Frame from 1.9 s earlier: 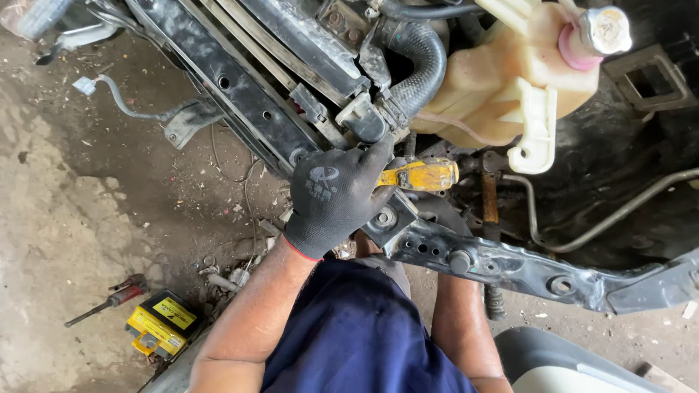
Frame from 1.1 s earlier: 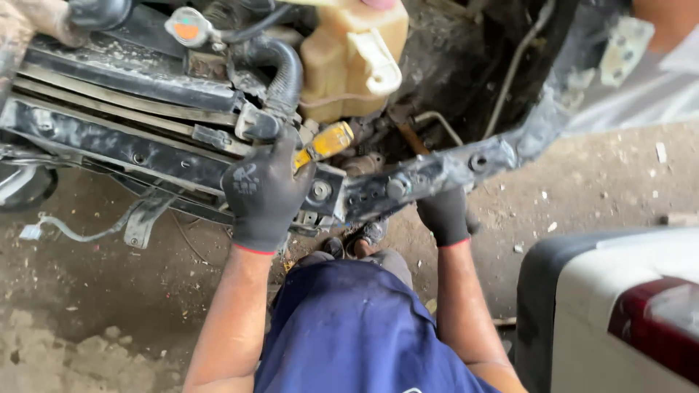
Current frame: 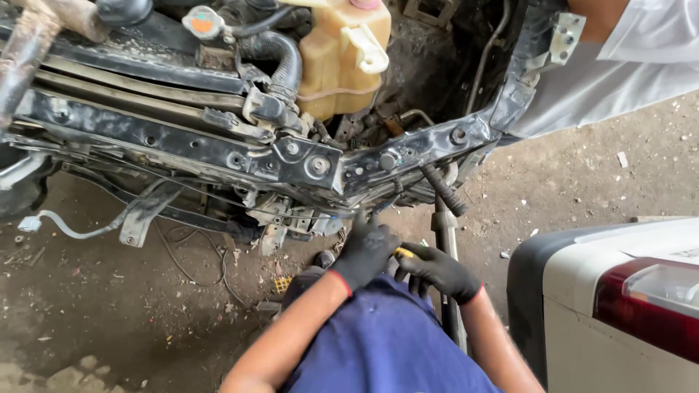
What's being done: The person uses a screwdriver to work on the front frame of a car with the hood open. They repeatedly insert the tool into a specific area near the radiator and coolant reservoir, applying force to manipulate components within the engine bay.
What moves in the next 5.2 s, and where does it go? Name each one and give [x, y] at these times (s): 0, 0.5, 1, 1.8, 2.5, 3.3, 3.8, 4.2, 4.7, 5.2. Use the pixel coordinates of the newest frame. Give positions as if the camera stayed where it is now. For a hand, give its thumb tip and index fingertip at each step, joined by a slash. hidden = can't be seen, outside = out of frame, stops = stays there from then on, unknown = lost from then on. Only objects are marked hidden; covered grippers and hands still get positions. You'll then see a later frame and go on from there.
yellow-handled screwdriver: [402, 252] [395, 246] [381, 235] [366, 206] [382, 202] [384, 194] [371, 185] [371, 158] [372, 129] [382, 130]
left hand: [389, 250]/[394, 242] [394, 241]/[393, 239] [381, 227]/[382, 222] [354, 225]/[362, 215] [376, 221]/[383, 206] [369, 218]/[375, 201] [363, 211]/[370, 201] [377, 213]/[379, 197] [382, 230]/[375, 207] [383, 221]/[368, 197]
right hand: [403, 261]/[393, 249] [386, 250]/[387, 253] [372, 234]/[379, 228] [363, 214]/[353, 227] [385, 212]/[372, 217] [371, 202]/[384, 171] [360, 192]/[366, 173] [368, 195]/[368, 174] [362, 134]/[375, 131] [370, 143]/[375, 130]

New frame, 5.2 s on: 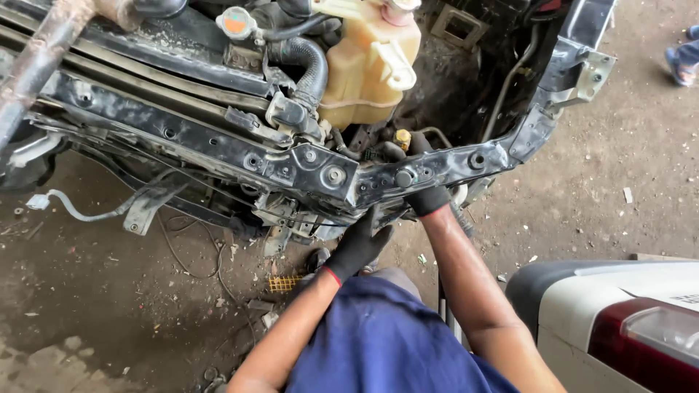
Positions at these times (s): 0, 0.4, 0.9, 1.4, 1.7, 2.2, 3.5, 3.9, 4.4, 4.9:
yellow-handled screwdriver: [402, 140] [402, 105] [415, 112] [410, 119] [418, 231] [376, 250] [378, 230] [357, 230] [378, 234] [376, 220]
left hand: [391, 230]/[378, 203] [391, 225]/[385, 201] [367, 238]/[363, 219] [371, 231]/[375, 227] [377, 236]/[383, 235] [377, 219]/[386, 214] [360, 241]/[373, 235] [347, 227]/[364, 228] [377, 254]/[377, 220] [361, 215]/[385, 221]
right hand: [388, 151]/[395, 139] [393, 103]/[400, 107] [398, 101]/[399, 104] [404, 113]/[407, 119] [426, 223]/[429, 212] [368, 275]/[380, 257] [374, 244]/[364, 250] [372, 208]/[355, 215] [367, 253]/[383, 216] [370, 225]/[382, 204]

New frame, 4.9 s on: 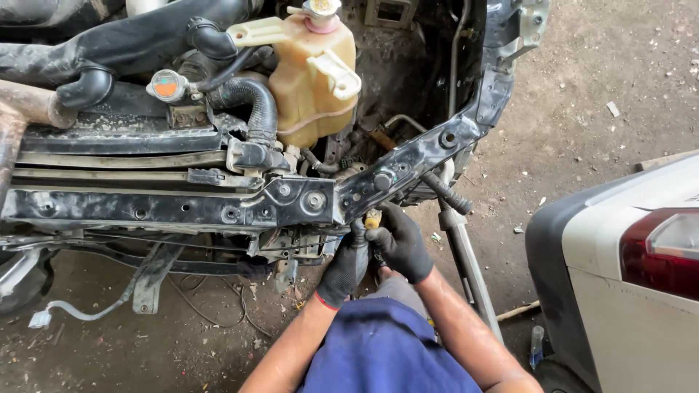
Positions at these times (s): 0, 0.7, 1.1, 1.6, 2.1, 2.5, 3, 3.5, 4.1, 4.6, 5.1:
yellow-handled screwdriver: [372, 221] [362, 217] [364, 208] [362, 194] [359, 182] [358, 174] [387, 155] [377, 147] [370, 145] [371, 109] [372, 118]
left hand: [357, 220]/[382, 218] [371, 232]/[374, 233] [378, 232]/[377, 225] [388, 219]/[378, 193] [389, 229]/[378, 197] [388, 208]/[383, 187] [416, 197]/[397, 166] [399, 220]/[386, 193] [397, 219]/[382, 194] [392, 218]/[378, 188] [385, 228]/[370, 204]
right hand: [367, 228]/[374, 203] [357, 225]/[369, 193] [352, 225]/[356, 187] [356, 197]/[357, 187] [354, 207]/[350, 188] [356, 182]/[356, 181] [375, 180]/[373, 175] [371, 175]/[367, 159] [362, 159]/[363, 150] [367, 112]/[363, 124] [365, 114]/[368, 133]

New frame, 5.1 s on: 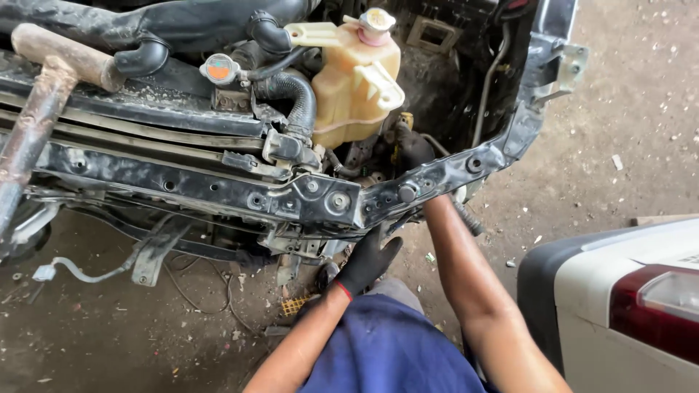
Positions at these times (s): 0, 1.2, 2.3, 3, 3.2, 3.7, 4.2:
yellow-handled screwdriver: [403, 129] [404, 273] [390, 240] [390, 240] [383, 252] [385, 245] [385, 236]
left hand: [399, 240]/[388, 214] [391, 242]/[394, 221] [382, 259]/[382, 248] [374, 257]/[381, 232] [374, 252]/[380, 240] [377, 252]/[381, 235] [389, 258]/[382, 229]
right hand: [398, 124]/[396, 143] [398, 294]/[404, 274] [384, 244]/[379, 244] [396, 230]/[377, 236] [380, 272]/[370, 266] [373, 273]/[373, 256] [387, 246]/[385, 226]

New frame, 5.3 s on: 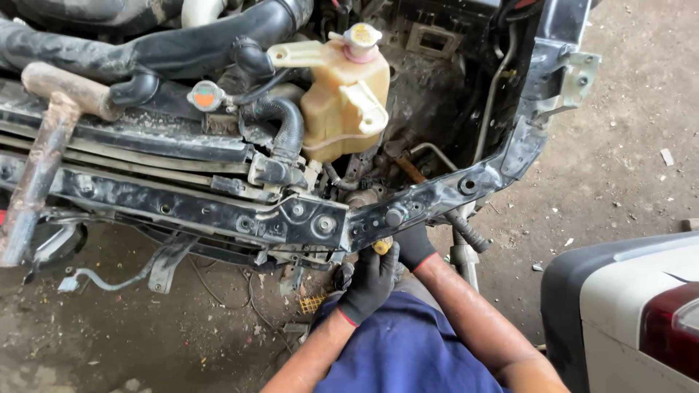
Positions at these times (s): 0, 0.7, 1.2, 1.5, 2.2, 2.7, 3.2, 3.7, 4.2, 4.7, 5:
yellow-handled screwdriver: [382, 245] [379, 247] [378, 250] [378, 251] [406, 154] [391, 151] [394, 147] [400, 114] [401, 267] [393, 319] [390, 289]
left hand: [397, 247]/[391, 232] [387, 253]/[375, 230] [384, 239]/[376, 223] [386, 250]/[377, 229] [439, 204]/[428, 182] [418, 293]/[410, 267] [362, 253]/[358, 195] [345, 255]/[347, 209] [340, 266]/[339, 219] [348, 283]/[338, 224] [368, 223]/[341, 220]
right hand: [379, 218]/[381, 211] [378, 215]/[378, 202] [372, 209]/[378, 209] [377, 212]/[381, 204] [384, 197]/[380, 188] [379, 179]/[368, 170] [368, 164]/[369, 164] [375, 156]/[379, 155] [380, 265]/[387, 261] [371, 319]/[377, 292] [378, 287]/[384, 265]

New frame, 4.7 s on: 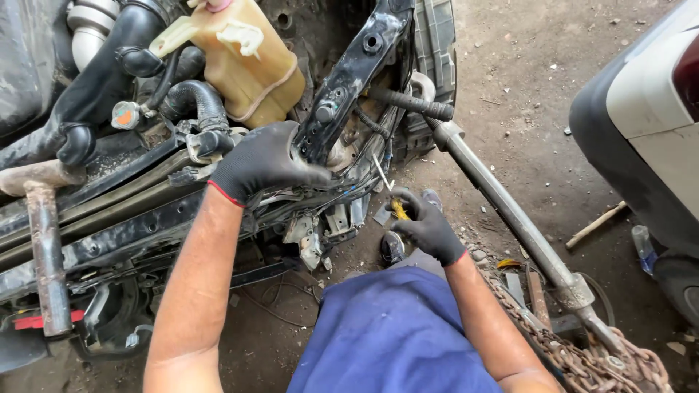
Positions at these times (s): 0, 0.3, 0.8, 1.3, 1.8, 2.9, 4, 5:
yellow-handled screwdriver: [395, 203] [389, 189] [386, 182] [376, 173] [358, 172] [358, 76] stops
left hand: [324, 183]/[293, 142] [310, 121]/[298, 141] [305, 123]/[292, 146] [305, 123]/[292, 147] [312, 125]/[298, 147] [302, 132]/[300, 145] [304, 131]/[299, 147] [311, 123]/[300, 151]
right hand: [390, 225]/[386, 203] [390, 202]/[386, 181] [386, 192]/[382, 179] [376, 182]/[374, 167] [355, 150]/[341, 162] [347, 158]/[353, 153] [348, 155]/[345, 140] [348, 148]/[346, 144]

